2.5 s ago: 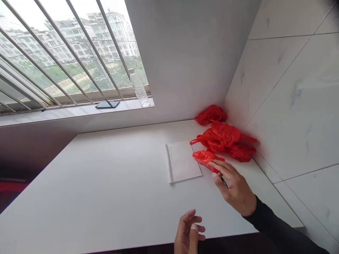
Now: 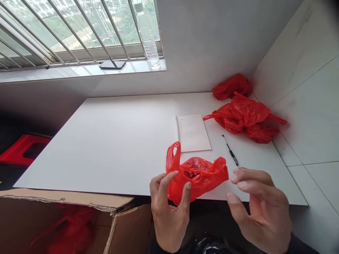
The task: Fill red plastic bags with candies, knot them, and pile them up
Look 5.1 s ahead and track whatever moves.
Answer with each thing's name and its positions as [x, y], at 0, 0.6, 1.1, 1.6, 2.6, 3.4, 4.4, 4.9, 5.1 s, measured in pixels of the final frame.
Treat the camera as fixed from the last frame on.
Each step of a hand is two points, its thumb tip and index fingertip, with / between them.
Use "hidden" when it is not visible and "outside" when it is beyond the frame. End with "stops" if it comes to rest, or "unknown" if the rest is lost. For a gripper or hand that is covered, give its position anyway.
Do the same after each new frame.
red plastic bag of candies: [196, 178] [200, 184] [199, 181] [190, 186] [194, 189] [195, 186] [191, 178] [191, 174] [193, 176]
left hand: [183, 184]/[177, 174] [175, 180]/[179, 173] [195, 190]/[191, 183] [171, 186]/[163, 175] [180, 185]/[169, 167] [187, 182]/[172, 163] [169, 178]/[165, 166] [180, 182]/[168, 164] [173, 180]/[169, 167]
right hand: [226, 189]/[229, 180] [210, 185]/[203, 182] [197, 180]/[193, 171] [197, 175]/[200, 178] [190, 196]/[187, 189] [197, 186]/[198, 180] [205, 173]/[203, 172] [198, 172]/[197, 166] [195, 178]/[195, 176]

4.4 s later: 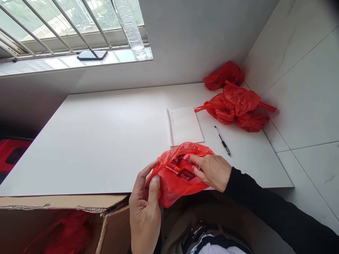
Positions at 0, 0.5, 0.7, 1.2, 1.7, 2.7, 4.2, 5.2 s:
red plastic bag of candies: [182, 173] [182, 169] [184, 171] [183, 172] [178, 175] [205, 207] [195, 197] [174, 184]
left hand: [156, 176]/[154, 163] [168, 179]/[156, 161] [161, 178]/[158, 164] [179, 195]/[158, 169] [148, 186]/[152, 179] [212, 193]/[213, 212] [174, 198]/[172, 176] [145, 179]/[152, 192]
right hand: [197, 167]/[195, 165] [190, 166]/[189, 160] [187, 173]/[188, 169] [202, 158]/[198, 144] [217, 159]/[216, 156] [212, 196]/[198, 189] [214, 170]/[212, 168] [203, 154]/[204, 164]

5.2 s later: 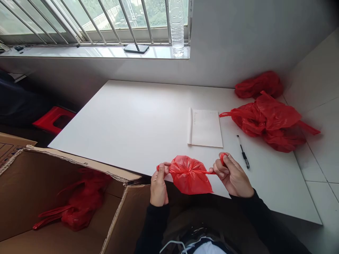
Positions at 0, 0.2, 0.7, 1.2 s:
red plastic bag of candies: [190, 175] [190, 172] [192, 170] [191, 168]
left hand: [164, 163]/[168, 176] [166, 162]/[176, 163] [186, 167]/[183, 151] [188, 169]/[183, 153]
right hand: [224, 155]/[223, 164] [220, 156]/[216, 160] [196, 170]/[195, 154] [195, 173]/[195, 155]

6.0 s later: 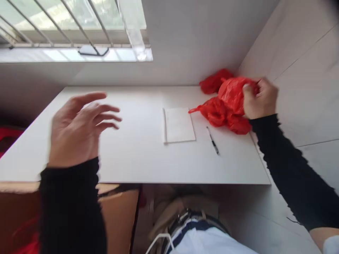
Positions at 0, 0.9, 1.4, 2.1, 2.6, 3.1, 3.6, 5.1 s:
red plastic bag of candies: [237, 93] [199, 166] [195, 152] [194, 154] [181, 158] [167, 167] [164, 170] [172, 173]
left hand: [120, 115]/[123, 108] [192, 164]/[191, 150] [178, 150]/[176, 146] unknown
right hand: [246, 90]/[243, 85] [201, 154]/[200, 148] [216, 144]/[216, 143] [216, 148]/[214, 140] [209, 156]/[215, 139] [181, 164]/[178, 162] [176, 171]/[169, 165] [184, 168]/[179, 162]

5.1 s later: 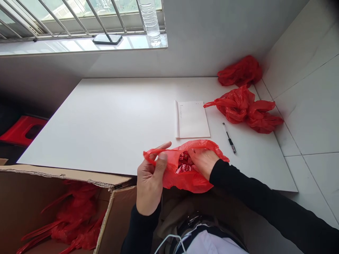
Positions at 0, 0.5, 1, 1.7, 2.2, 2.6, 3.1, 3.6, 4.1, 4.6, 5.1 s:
red plastic bag of candies: [185, 167] [191, 162] [187, 162] [180, 162] [184, 163] [182, 164] [186, 166] [190, 164] [191, 166] [194, 165] [197, 189]
left hand: [167, 156]/[168, 146] [170, 145]/[178, 146] [166, 158]/[169, 150] [149, 154]/[151, 147] [150, 158]/[153, 150] [151, 159]/[155, 150] [152, 158]/[156, 151] [162, 159]/[167, 151] [145, 156]/[155, 163] [146, 153]/[159, 145] [224, 184]/[228, 178]
right hand: [197, 162]/[191, 156] [202, 150]/[201, 150] [204, 153]/[195, 152] [187, 157]/[179, 150] [184, 171]/[174, 164] [186, 166]/[175, 152] [197, 176]/[192, 174] [201, 158]/[204, 166] [244, 171]/[231, 160] [219, 178]/[209, 175] [212, 170]/[184, 167]

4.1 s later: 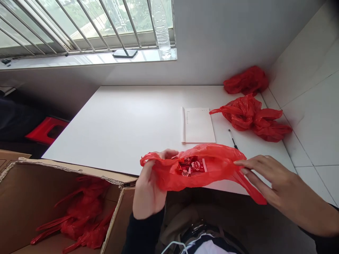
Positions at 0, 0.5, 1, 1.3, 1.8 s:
red plastic bag of candies: [197, 167] [200, 166] [203, 182] [211, 186] [198, 165]
left hand: [156, 155]/[164, 161] [158, 151]/[169, 145] [227, 181]/[231, 175] [211, 153]/[194, 171] [196, 158]/[201, 152]
right hand: [249, 175]/[236, 165] [224, 181]/[214, 178] [216, 167]/[192, 162] [204, 147]/[193, 137] [202, 146]/[194, 139]

